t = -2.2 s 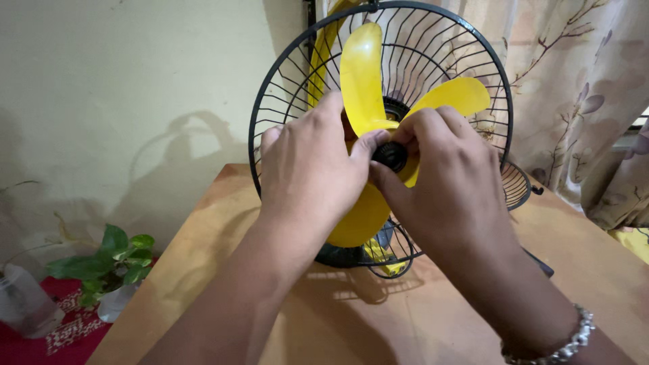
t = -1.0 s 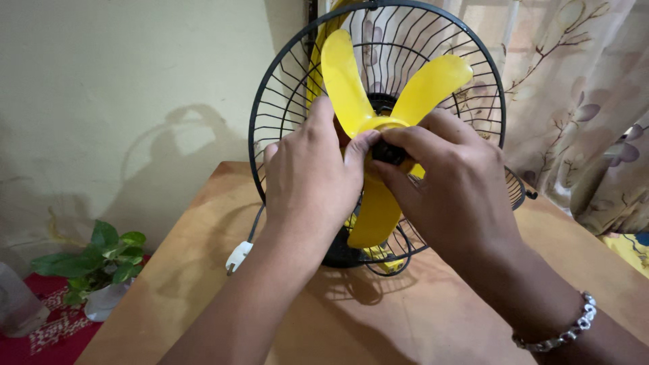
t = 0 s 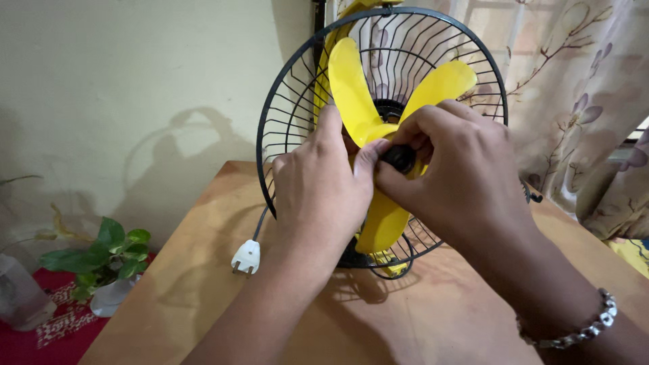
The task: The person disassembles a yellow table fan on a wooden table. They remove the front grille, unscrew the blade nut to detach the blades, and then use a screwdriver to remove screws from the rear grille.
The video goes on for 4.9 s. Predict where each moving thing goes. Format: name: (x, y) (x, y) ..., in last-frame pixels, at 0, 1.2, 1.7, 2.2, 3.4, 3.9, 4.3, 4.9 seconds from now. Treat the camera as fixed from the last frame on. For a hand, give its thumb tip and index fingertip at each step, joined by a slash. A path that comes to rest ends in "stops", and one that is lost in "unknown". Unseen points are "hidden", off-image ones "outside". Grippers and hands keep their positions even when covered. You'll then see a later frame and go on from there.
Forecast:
left hand: (382, 142)/(346, 123) (379, 148)/(340, 141) stops

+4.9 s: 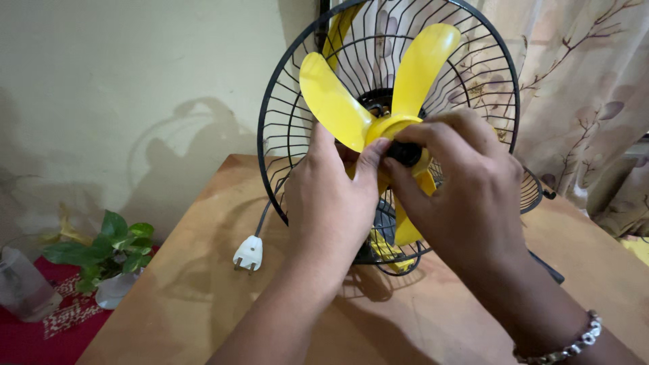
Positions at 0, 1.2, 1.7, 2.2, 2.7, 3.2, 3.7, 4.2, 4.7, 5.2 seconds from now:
left hand: (384, 141)/(351, 130) (385, 144)/(349, 135) (388, 142)/(352, 132) (387, 146)/(354, 141) (381, 142)/(348, 133) (370, 156)/(304, 136) (377, 116)/(361, 88) (388, 140)/(348, 125) (366, 149)/(369, 152) (377, 146)/(367, 142)
right hand: (391, 163)/(406, 135) (395, 165)/(403, 133) (392, 173)/(413, 139) (395, 166)/(418, 142) (415, 154)/(441, 144) (406, 169)/(400, 138) (391, 160)/(413, 135) (402, 162)/(423, 137) (397, 178)/(429, 131) (391, 162)/(418, 137)

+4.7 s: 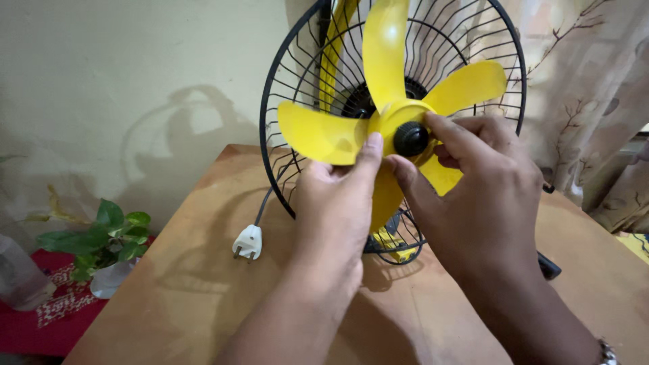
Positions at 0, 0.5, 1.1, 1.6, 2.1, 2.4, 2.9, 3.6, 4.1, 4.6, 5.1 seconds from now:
table fan with black rear grille: (389, 109) (386, 110) (385, 108) (388, 111) (389, 111) (391, 115) (386, 111) (379, 111) stops
left hand: (368, 138)/(370, 142) (379, 135)/(369, 131) (379, 131)/(370, 128) (382, 138)/(372, 137) (386, 141)/(383, 136) (391, 141)/(380, 140) (360, 154)/(359, 151) (379, 159)/(338, 154) (381, 157)/(308, 126) (380, 143)/(334, 141) (379, 129)/(349, 134)
right hand: (399, 167)/(433, 120) (393, 152)/(421, 126) (404, 150)/(407, 114) (417, 142)/(427, 125) (394, 148)/(419, 118) (399, 130)/(426, 128) (394, 146)/(445, 105) (394, 154)/(428, 106) (396, 154)/(416, 120) (399, 149)/(413, 119) (380, 150)/(395, 117)

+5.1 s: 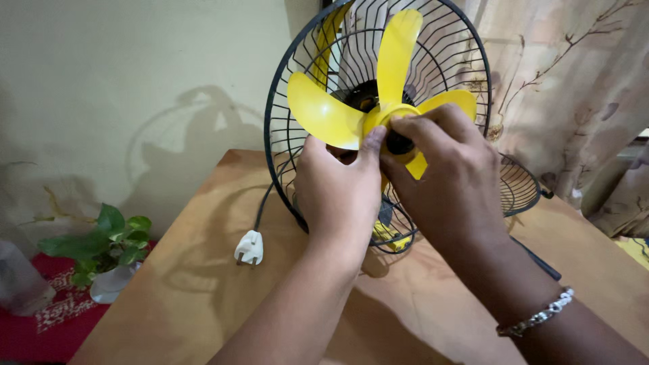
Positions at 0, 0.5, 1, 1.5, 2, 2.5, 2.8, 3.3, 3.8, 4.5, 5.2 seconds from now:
black blade nut: (400, 141) (406, 143) (408, 133) (414, 133) (416, 132) (414, 137) (410, 134) (413, 134) (416, 129) (411, 135) (411, 135)
black-handled screwdriver: (530, 254) (530, 254) (530, 254) (530, 254) (530, 254) (530, 254) (530, 254) (530, 254) (530, 254) (505, 244) (496, 264)
left hand: (379, 130)/(349, 135) (381, 134)/(347, 130) (377, 134)/(348, 137) (356, 136)/(370, 168) (368, 143)/(384, 175) (358, 145)/(371, 163) (357, 141)/(371, 166) (358, 141)/(371, 161) (358, 144)/(371, 162) (389, 139)/(376, 144) (394, 143)/(382, 143)
right hand: (380, 150)/(394, 119) (390, 151)/(401, 128) (387, 142)/(424, 114) (401, 144)/(418, 123) (404, 140)/(419, 117) (407, 146)/(421, 125) (404, 153)/(413, 114) (395, 144)/(419, 118) (407, 132)/(420, 110) (488, 245)/(504, 239) (492, 226)/(464, 219)

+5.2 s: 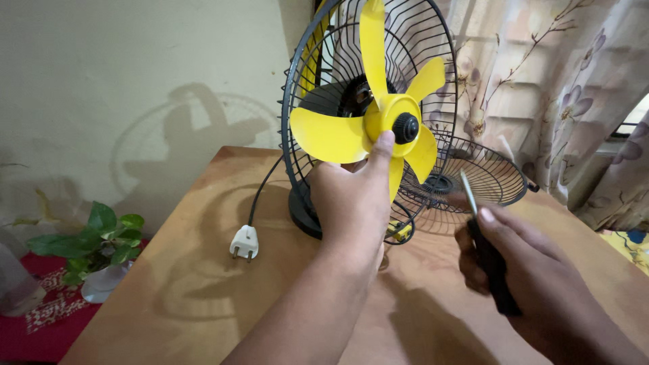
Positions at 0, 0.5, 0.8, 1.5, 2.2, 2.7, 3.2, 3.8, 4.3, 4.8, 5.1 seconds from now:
black-handled screwdriver: (488, 253) (419, 229) (401, 226) (478, 167) (425, 149) (435, 144) (435, 126) (424, 140) (433, 131) (437, 143) (427, 145)
left hand: (388, 136)/(377, 137) (383, 133)/(379, 139) (387, 131)/(381, 143) (381, 130)/(371, 135) (381, 133)/(375, 144) (381, 135)/(373, 144) (382, 137)/(374, 145) (381, 135)/(371, 148) (376, 131)/(360, 137) (389, 114)/(307, 7) (380, 129)/(307, 7)
right hand: (484, 217)/(456, 212) (416, 197)/(405, 186) (404, 187)/(398, 172) (434, 145)/(450, 136) (399, 138)/(417, 113) (393, 144)/(417, 111) (396, 120)/(419, 122) (394, 136)/(418, 118) (395, 134)/(416, 126) (397, 137)/(412, 106) (391, 137)/(412, 114)

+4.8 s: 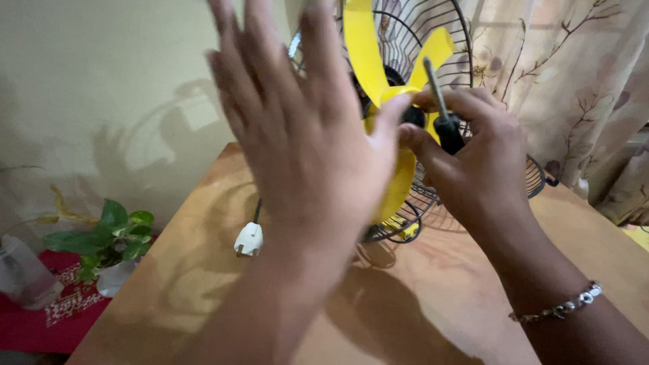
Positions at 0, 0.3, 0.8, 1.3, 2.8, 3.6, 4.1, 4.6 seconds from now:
black-handled screwdriver: (448, 132) (438, 135) (431, 147) (421, 141) (431, 317) stops
left hand: (398, 103)/outside (388, 120)/outside (386, 113)/outside (373, 108)/outside (388, 113)/outside (383, 110)/outside (392, 104)/outside (389, 95)/outside
right hand: (406, 128)/(422, 95) (400, 128)/(422, 104) (405, 136)/(426, 99) (403, 127)/(418, 109) (406, 130)/(413, 99) (395, 118)/(408, 92) (405, 119)/(426, 79) (401, 118)/(422, 87)

